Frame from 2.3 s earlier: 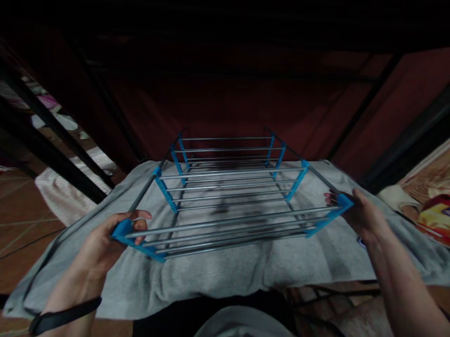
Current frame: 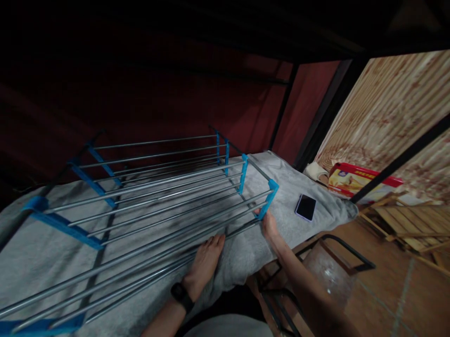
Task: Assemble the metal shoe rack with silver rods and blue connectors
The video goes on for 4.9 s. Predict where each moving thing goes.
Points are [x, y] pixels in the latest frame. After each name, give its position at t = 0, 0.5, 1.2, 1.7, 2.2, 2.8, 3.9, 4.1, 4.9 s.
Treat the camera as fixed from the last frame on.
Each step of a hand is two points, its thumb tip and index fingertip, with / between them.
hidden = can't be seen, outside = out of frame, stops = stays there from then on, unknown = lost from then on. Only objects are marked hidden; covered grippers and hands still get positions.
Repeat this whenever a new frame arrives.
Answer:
metal shoe rack with blue connectors: [158, 201] [161, 198] [162, 198] [163, 199] [162, 199] [164, 200] [163, 208] [166, 208] [179, 206]
left hand: [213, 249]/[225, 237] [214, 241]/[224, 228] [215, 241]/[225, 229] [212, 242]/[225, 229] [212, 240]/[223, 228] [213, 243]/[225, 230] [206, 245]/[219, 229] [184, 259]/[198, 241] [129, 318]/[144, 288]
right hand: [264, 207]/[259, 211] [266, 205]/[260, 209] [261, 203]/[260, 210] [260, 206]/[259, 210] [261, 205]/[259, 209] [260, 206]/[258, 211] [267, 210]/[262, 211] [269, 228]/[268, 228] [201, 259]/[196, 251]

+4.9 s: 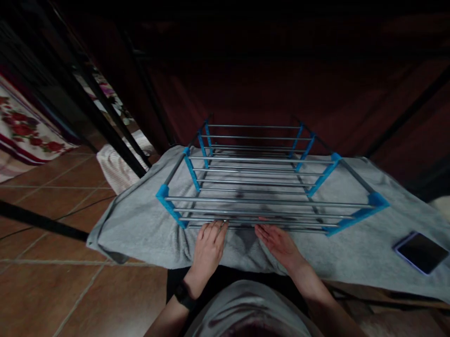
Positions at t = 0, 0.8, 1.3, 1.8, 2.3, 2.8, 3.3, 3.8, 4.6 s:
left hand: [219, 237]/[228, 225] [164, 205]/[182, 209] [172, 203]/[188, 206] [177, 206]/[194, 210] [178, 205]/[193, 212] [181, 204]/[193, 213] [183, 203]/[194, 213] [186, 201]/[198, 210] [191, 201]/[199, 218]
right hand: [268, 230]/[264, 221] [244, 223]/[245, 218] [243, 224]/[244, 220] [249, 225]/[249, 222] [250, 224]/[251, 223] stops

